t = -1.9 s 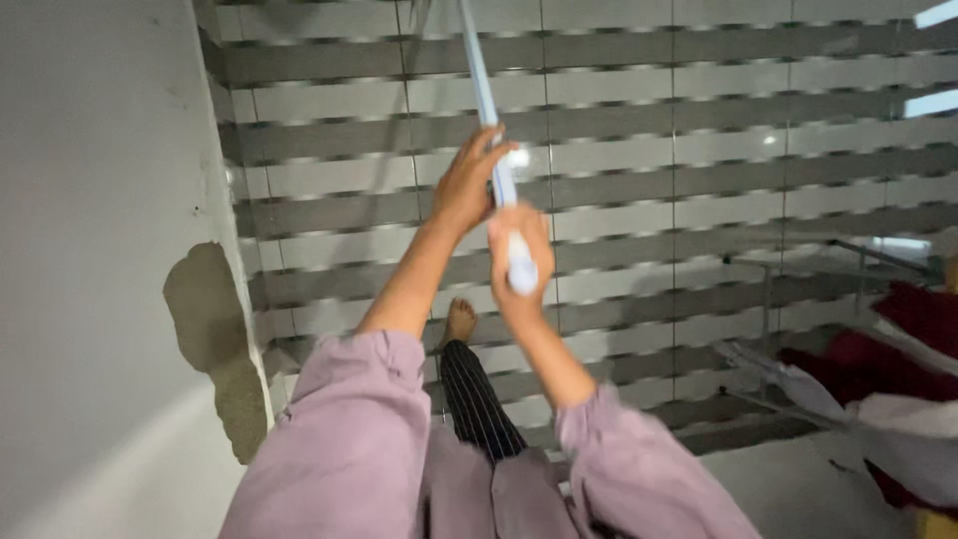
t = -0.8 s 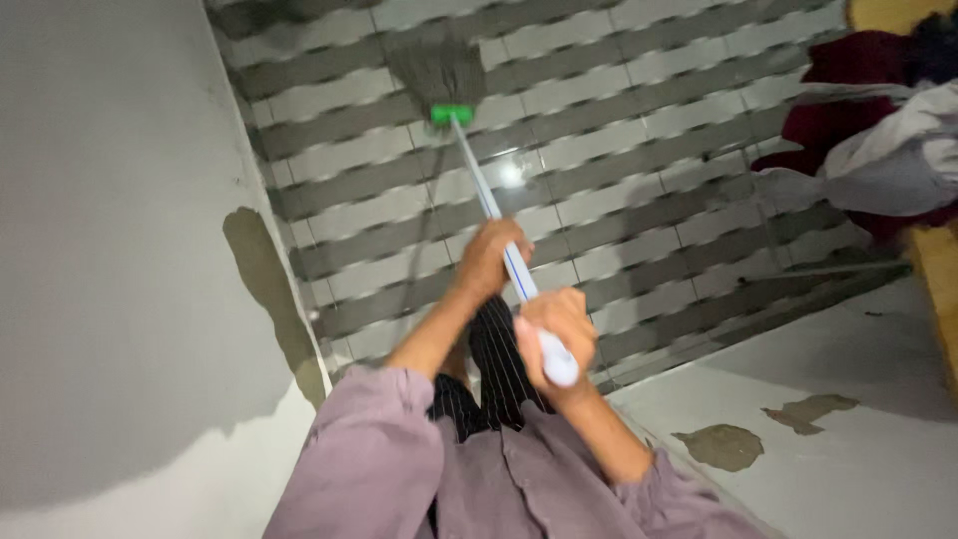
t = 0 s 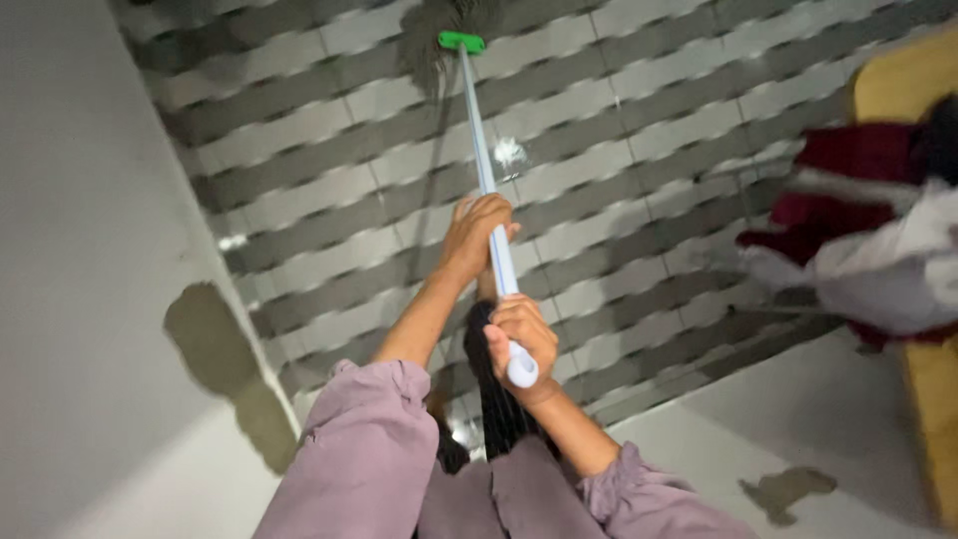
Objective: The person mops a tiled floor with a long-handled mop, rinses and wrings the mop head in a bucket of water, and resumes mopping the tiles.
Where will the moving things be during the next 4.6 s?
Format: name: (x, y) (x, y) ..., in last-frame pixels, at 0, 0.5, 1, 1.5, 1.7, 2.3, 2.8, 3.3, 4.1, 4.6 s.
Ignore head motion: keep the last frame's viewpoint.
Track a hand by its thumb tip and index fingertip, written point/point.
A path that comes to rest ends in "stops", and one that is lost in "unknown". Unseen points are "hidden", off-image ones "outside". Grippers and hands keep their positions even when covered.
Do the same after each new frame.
left hand: (513, 231)/(503, 228) (531, 16)/outside (545, 215)/(551, 202) (622, 262)/(612, 264) (616, 158)/(618, 155) (601, 109)/(605, 88) (476, 256)/(469, 257) (362, 336)/(355, 331) (621, 372)/(629, 369) (599, 423)/(607, 419)
right hand: (488, 321)/(497, 328) (520, 3)/outside (551, 262)/(557, 262) (637, 331)/(639, 338) (637, 191)/(637, 193) (603, 123)/(616, 127) (442, 338)/(464, 342) (350, 439)/(365, 431) (661, 511)/(665, 521) outside

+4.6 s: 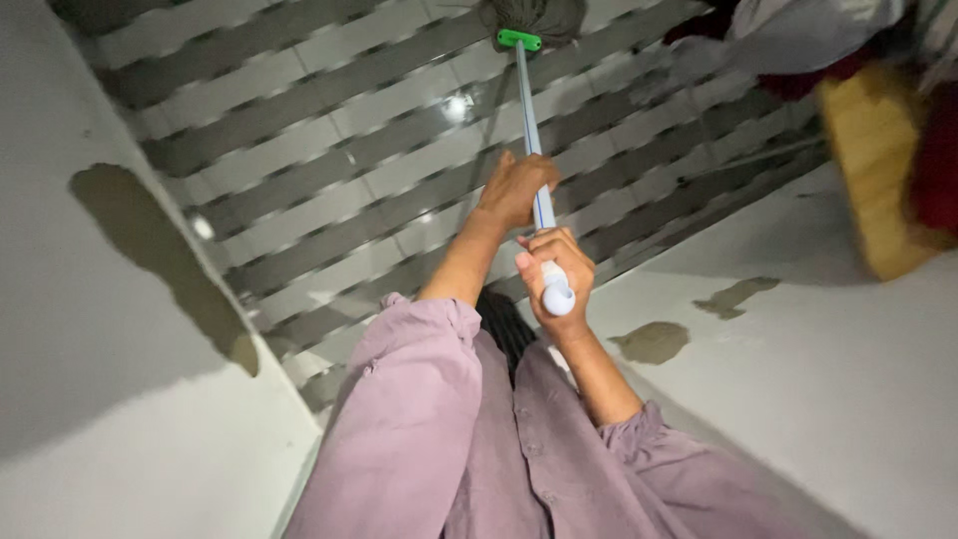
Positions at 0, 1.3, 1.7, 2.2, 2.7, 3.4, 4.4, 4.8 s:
left hand: (540, 203)/(546, 193) (484, 374)/(478, 370) (617, 409)/(618, 403) (583, 434)/(591, 435) (480, 527)/(479, 524) outside outside (601, 372)/(625, 357)
right hand: (518, 253)/(532, 262) (518, 509)/(525, 518) outside outside outside outside outside (622, 444)/(624, 445)

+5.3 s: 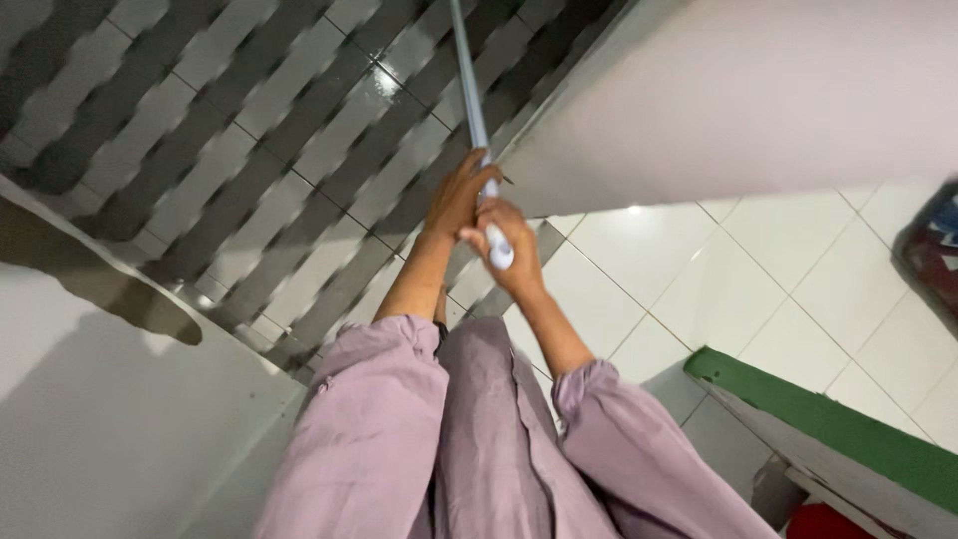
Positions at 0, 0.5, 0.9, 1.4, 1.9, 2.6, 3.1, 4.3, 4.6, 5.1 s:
left hand: (484, 199)/(497, 177) (568, 380)/(565, 384) (561, 397)/(554, 399) (422, 157)/(425, 143) (378, 79)/(381, 32) (501, 222)/(491, 224) (359, 59)/(357, 56) (472, 166)/(468, 152) (398, 139)/(387, 138) (210, 58)/(189, 5)
right hand: (459, 235)/(482, 228) (566, 529)/(588, 524) (593, 520)/(599, 527) (408, 203)/(417, 210) (350, 79)/(367, 73) (533, 312)/(529, 304) (330, 78)/(329, 70) (515, 173)/(516, 186) (391, 145)/(397, 156) (155, 27)/(153, 12)

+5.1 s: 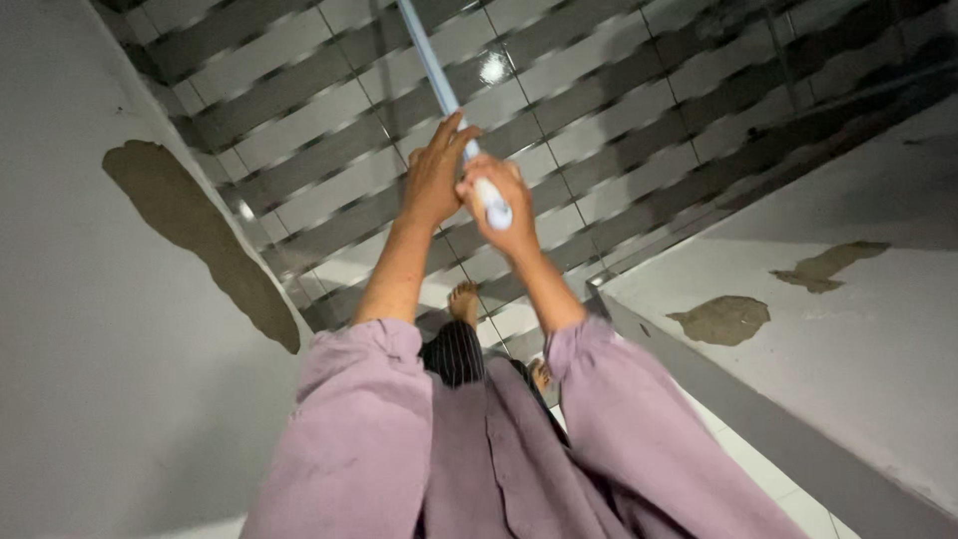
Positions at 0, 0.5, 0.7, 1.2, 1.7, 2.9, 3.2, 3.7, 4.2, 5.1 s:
left hand: (468, 179)/(477, 134) (544, 286)/(552, 260) (585, 337)/(589, 322) (593, 401)/(592, 393) (428, 232)/(427, 208) (593, 425)/(583, 428) (506, 365)/(499, 369) (351, 200)/(340, 166) (408, 323)/(404, 315) (385, 320)/(382, 320)
right hand: (467, 184)/(472, 172) (564, 343)/(568, 345) (641, 473)/(643, 475) outside (438, 315)/(441, 313) outside (544, 512)/(555, 505) (293, 232)/(300, 228) (407, 425)/(415, 421) (381, 438)/(384, 428)

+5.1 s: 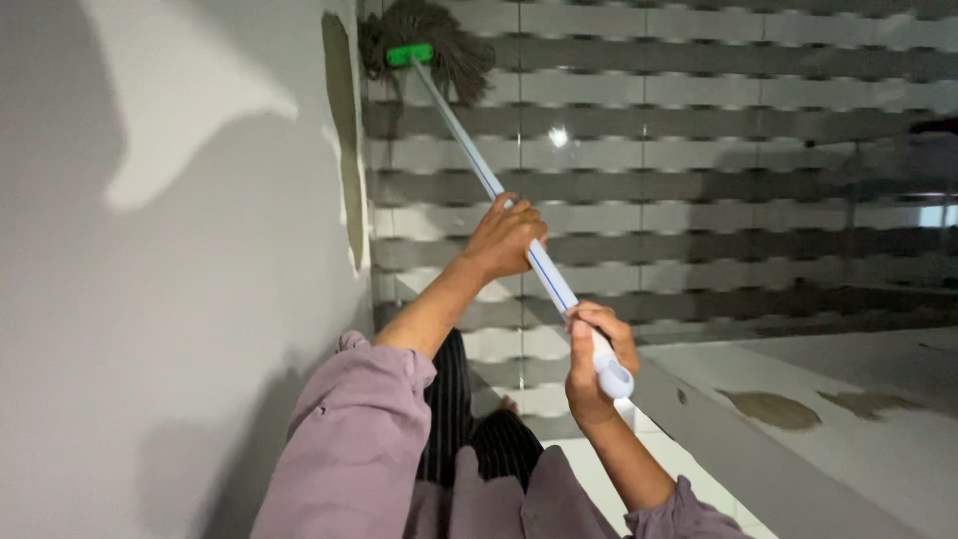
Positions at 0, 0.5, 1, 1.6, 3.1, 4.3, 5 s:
left hand: (536, 249)/(534, 247) (456, 30)/outside (477, 159)/(478, 153) (714, 331)/(711, 325) (493, 470)/(488, 470) outside outside
right hand: (577, 322)/(585, 314) (436, 11)/outside (485, 236)/(492, 215) (787, 448)/(788, 460) outside outside outside

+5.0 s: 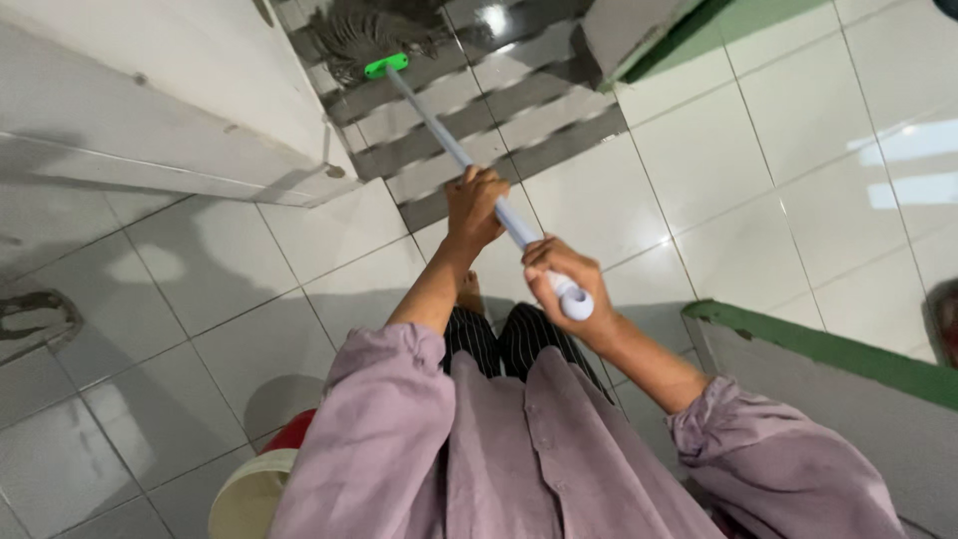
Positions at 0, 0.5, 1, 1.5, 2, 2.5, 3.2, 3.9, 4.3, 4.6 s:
left hand: (507, 207)/(502, 203) (621, 267)/(622, 268) (601, 338)/(593, 328) (620, 323)/(604, 326) (527, 239)/(517, 242) (352, 46)/(350, 15) (420, 149)/(419, 143) (536, 157)/(527, 169) (429, 16)/(421, 26) outside
right hand: (528, 271)/(534, 280) (658, 351)/(658, 361) (653, 446)/(659, 454) (698, 436)/(705, 447) (563, 317)/(572, 323) (329, 50)/(333, 40) (404, 216)/(418, 182) (567, 189)/(567, 190) (425, 10)/(426, 16) outside

